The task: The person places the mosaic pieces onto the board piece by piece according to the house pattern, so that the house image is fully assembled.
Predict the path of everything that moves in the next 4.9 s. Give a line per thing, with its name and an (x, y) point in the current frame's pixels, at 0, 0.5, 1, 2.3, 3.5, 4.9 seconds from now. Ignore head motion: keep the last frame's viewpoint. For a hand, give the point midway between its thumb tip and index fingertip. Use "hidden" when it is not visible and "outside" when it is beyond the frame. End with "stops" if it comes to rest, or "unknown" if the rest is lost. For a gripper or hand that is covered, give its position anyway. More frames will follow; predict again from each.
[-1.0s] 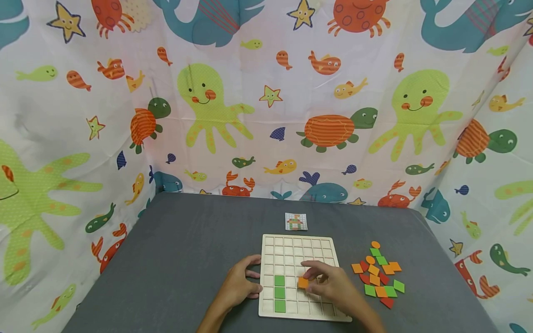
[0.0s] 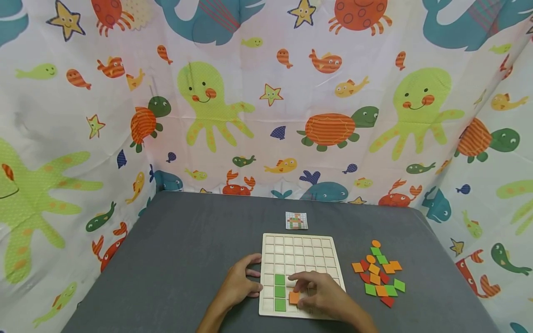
right hand: (293, 290) (291, 295) (291, 296) (308, 276) (345, 257) (355, 263)

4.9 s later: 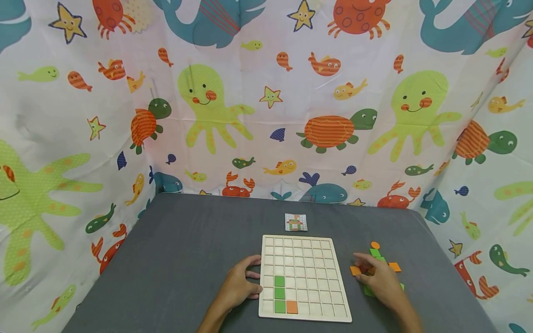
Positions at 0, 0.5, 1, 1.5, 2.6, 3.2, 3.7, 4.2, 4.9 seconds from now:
orange square tile: (356, 271) (355, 271) (351, 269) (338, 271) (312, 287) (306, 296) (304, 301) (304, 303) (303, 308)
right hand: (355, 264) (354, 264) (351, 262) (338, 263) (310, 278) (303, 288) (301, 292) stops

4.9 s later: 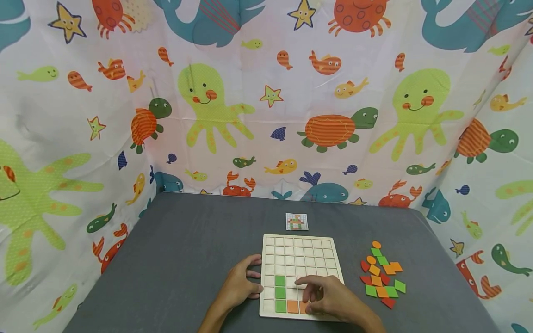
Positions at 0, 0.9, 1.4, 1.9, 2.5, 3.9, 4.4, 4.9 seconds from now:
green square tile: (400, 287) (400, 287) (400, 287) (400, 287) (400, 287) (400, 284) (397, 279) (376, 271)
right hand: (300, 295) (323, 273) (350, 262) (374, 261) (391, 268) (399, 276) (398, 269) (376, 261)

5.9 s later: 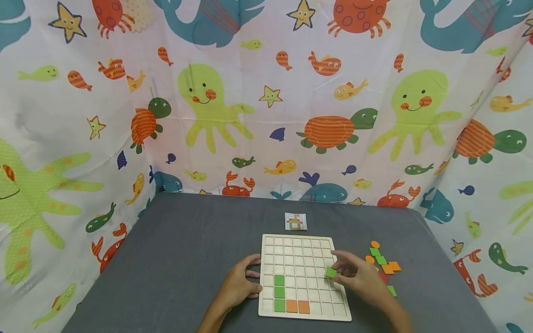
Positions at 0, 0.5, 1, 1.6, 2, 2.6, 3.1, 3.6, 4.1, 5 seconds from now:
green square tile: (331, 273) (321, 277) (316, 279) (314, 281) stops
right hand: (332, 263) (322, 267) (316, 270) (314, 273) (313, 273) (314, 273) (328, 266) (345, 261) (362, 261) (385, 276)

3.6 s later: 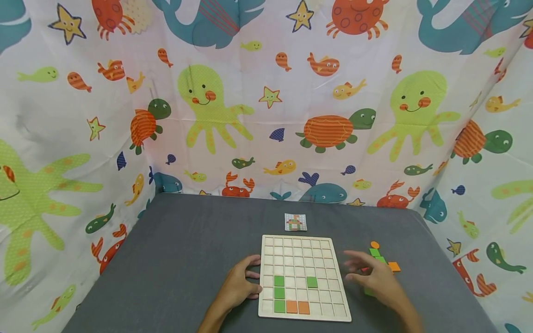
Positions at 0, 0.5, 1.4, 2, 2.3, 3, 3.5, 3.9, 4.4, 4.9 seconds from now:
green square tile: (389, 291) (389, 291) (389, 291) (389, 291) (389, 290) (388, 288) (382, 281) (362, 277) (343, 278) (328, 285)
right hand: (345, 261) (362, 261) (385, 276) (389, 282) (389, 282) (387, 280) (380, 273) (360, 270) (342, 271) (326, 277)

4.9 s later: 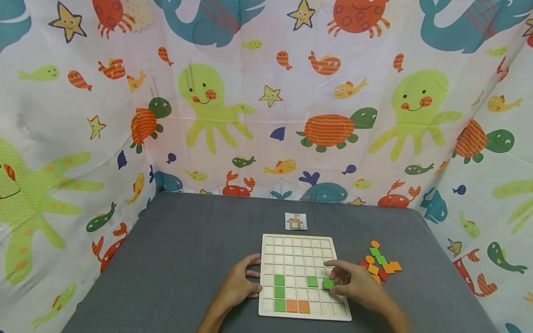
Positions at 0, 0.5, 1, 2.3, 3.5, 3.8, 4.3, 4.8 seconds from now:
green square tile: (328, 284) (319, 289) (316, 292) stops
right hand: (327, 276) (317, 281) (314, 284) (314, 280) (351, 269) (358, 271) (366, 276) (368, 280)

